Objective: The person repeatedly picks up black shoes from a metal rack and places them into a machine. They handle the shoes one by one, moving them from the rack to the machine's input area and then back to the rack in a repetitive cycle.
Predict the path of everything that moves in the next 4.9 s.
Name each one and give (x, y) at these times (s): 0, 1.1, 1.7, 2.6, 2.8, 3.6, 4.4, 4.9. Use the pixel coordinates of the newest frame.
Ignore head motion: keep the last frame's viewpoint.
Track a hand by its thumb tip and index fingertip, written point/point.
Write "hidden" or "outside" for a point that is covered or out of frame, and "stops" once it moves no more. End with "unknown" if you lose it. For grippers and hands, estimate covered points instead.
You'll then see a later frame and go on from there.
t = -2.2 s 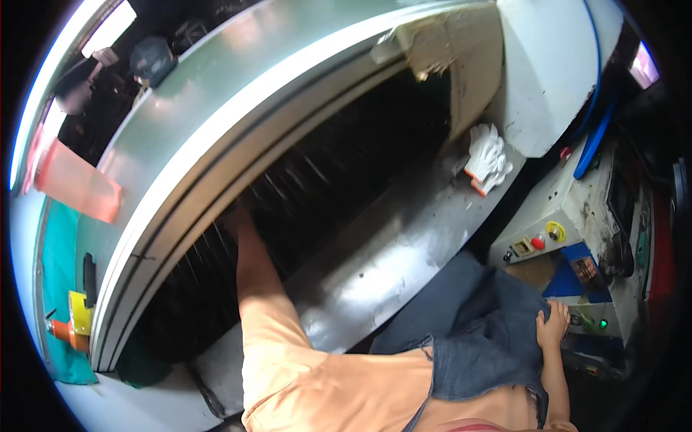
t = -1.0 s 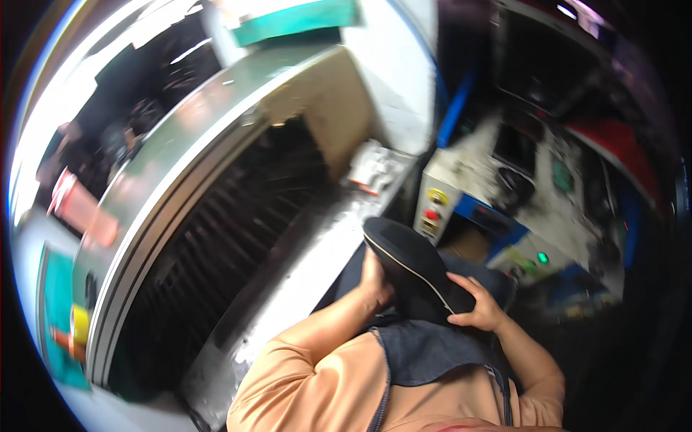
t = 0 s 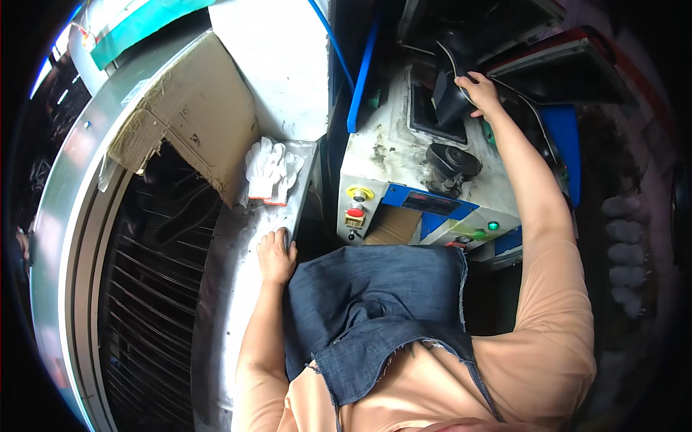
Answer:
black ankle boot: (454, 78) (442, 88) (447, 95) hidden hidden hidden hidden hidden
black ankle boot: (527, 124) (527, 124) (527, 124) (535, 135) (534, 131) (541, 124) (462, 181) (197, 322)
left hand: (292, 244)/(283, 231) (292, 241)/(284, 229) (357, 212)/(356, 214) (274, 242)/(268, 246) (271, 245)/(265, 249) (273, 242)/(267, 246) (454, 264)/(438, 213) (187, 349)/(191, 340)
right hand: (457, 78)/(467, 74) (425, 85)/(447, 70) (465, 238)/(464, 236) (543, 143)/(554, 140) (536, 140)/(543, 134) (547, 131)/(551, 119) (516, 241)/(508, 200) (399, 255)/(377, 243)

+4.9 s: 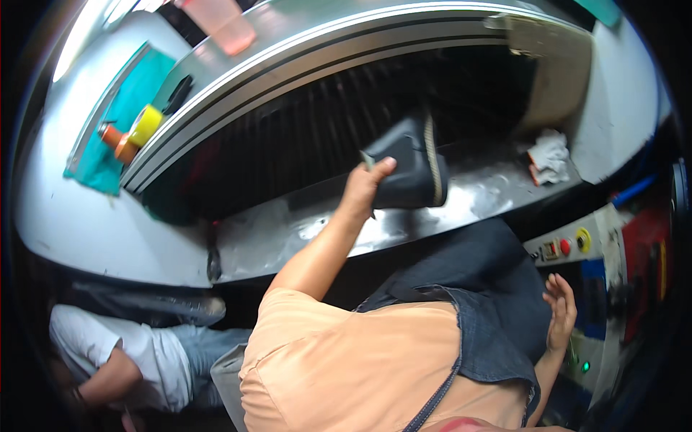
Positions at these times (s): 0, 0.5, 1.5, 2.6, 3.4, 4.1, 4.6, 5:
black ankle boot: (409, 162) (249, 145) hidden hidden hidden hidden hidden hidden
left hand: (391, 162)/(394, 163) (262, 145)/(255, 143) (483, 200)/(476, 197) (477, 189)/(470, 185) stops
right hand: (563, 298)/(558, 277) (562, 292)/(555, 282) (552, 322)/(553, 323) (550, 321)/(549, 324) stops

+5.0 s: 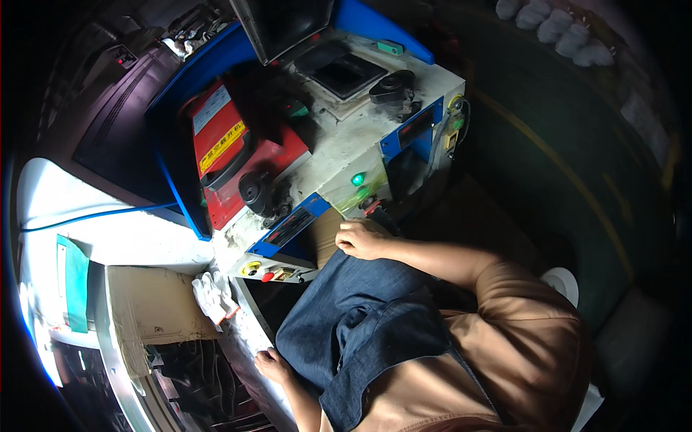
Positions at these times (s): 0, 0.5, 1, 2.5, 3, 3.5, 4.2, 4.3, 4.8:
black ankle boot: hidden hidden hidden hidden hidden (285, 382) (319, 249) (327, 203) (343, 43)
left hand: (269, 349)/(267, 356) (269, 349)/(267, 355) (269, 349)/(267, 355) outside outside (274, 388)/(275, 373) (242, 247)/(267, 218) (258, 224)/(276, 203) (262, 325)/(260, 332)
right hand: (343, 245)/(346, 245) (342, 246)/(346, 245) (342, 246)/(344, 245) (335, 251)/(335, 249) (327, 270)/(316, 265) (282, 334)/(247, 363) (400, 251)/(358, 210) (413, 203)/(375, 175) (351, 27)/(352, 17)

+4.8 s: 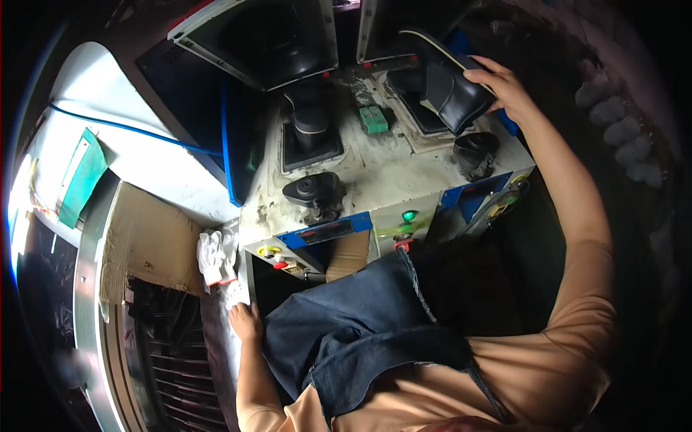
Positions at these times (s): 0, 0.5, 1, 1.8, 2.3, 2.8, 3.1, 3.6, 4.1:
black ankle boot: (452, 84) (430, 86) (427, 89) (439, 113) (439, 113) hidden hidden hidden hidden
left hand: (252, 304)/(247, 309) (247, 311)/(243, 318) (247, 309)/(243, 316) (317, 263)/(317, 263) (410, 244)/(411, 238) (281, 288)/(278, 293) (237, 321)/(234, 326) (244, 327)/(239, 332) (249, 329)/(247, 334)
right hand: (469, 75)/(468, 62) (428, 81)/(435, 65) (431, 99)/(435, 78) (516, 176)/(510, 176) (503, 200)/(503, 203) (456, 282)/(455, 282) (426, 287)/(427, 284) (369, 285)/(373, 285) (306, 126)/(326, 93)

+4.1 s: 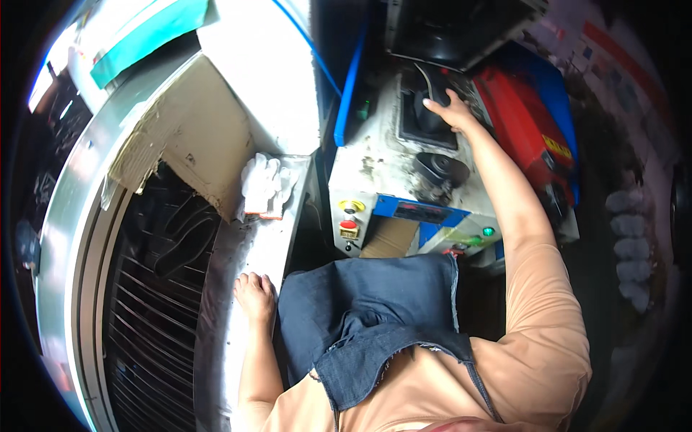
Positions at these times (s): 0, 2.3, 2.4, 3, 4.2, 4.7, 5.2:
left hand: (263, 279)/(257, 283) (174, 369)/(162, 362) (185, 361)/(175, 354) (261, 308)/(258, 303) stops
right hand: (424, 106)/(448, 88) (358, 288)/(329, 237) (361, 291)/(330, 235) (407, 295)/(395, 233) (417, 274)/(415, 225) (477, 239)/(417, 213) (503, 245)/(415, 223)

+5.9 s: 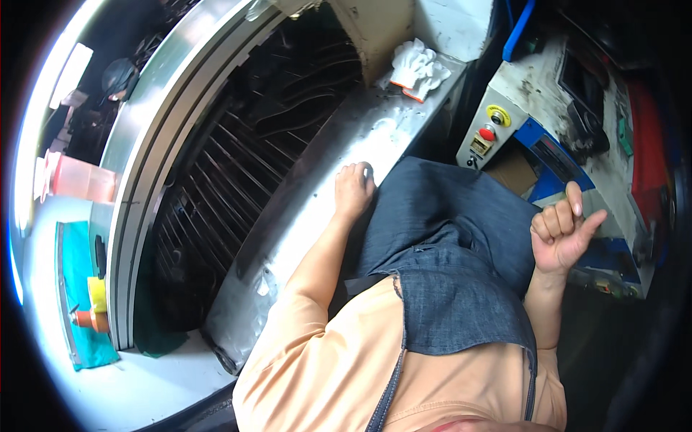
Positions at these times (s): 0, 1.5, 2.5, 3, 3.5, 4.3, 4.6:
black ankle boot: hidden hidden (422, 196) (468, 170) (601, 142) (593, 66) (588, 69)
left hand: (370, 175)/(368, 169) (223, 144)/(208, 148) (402, 160)/(431, 166) (412, 90)/(446, 89) (491, 68)/(490, 75) (410, 137)/(404, 126) (407, 138)/(399, 127)
right hand: (607, 214)/(576, 213) (525, 153)/(499, 161) (487, 201)/(484, 145) (482, 261)/(509, 203) (620, 211)/(609, 199) (588, 73)/(604, 64) (574, 65)/(591, 62)

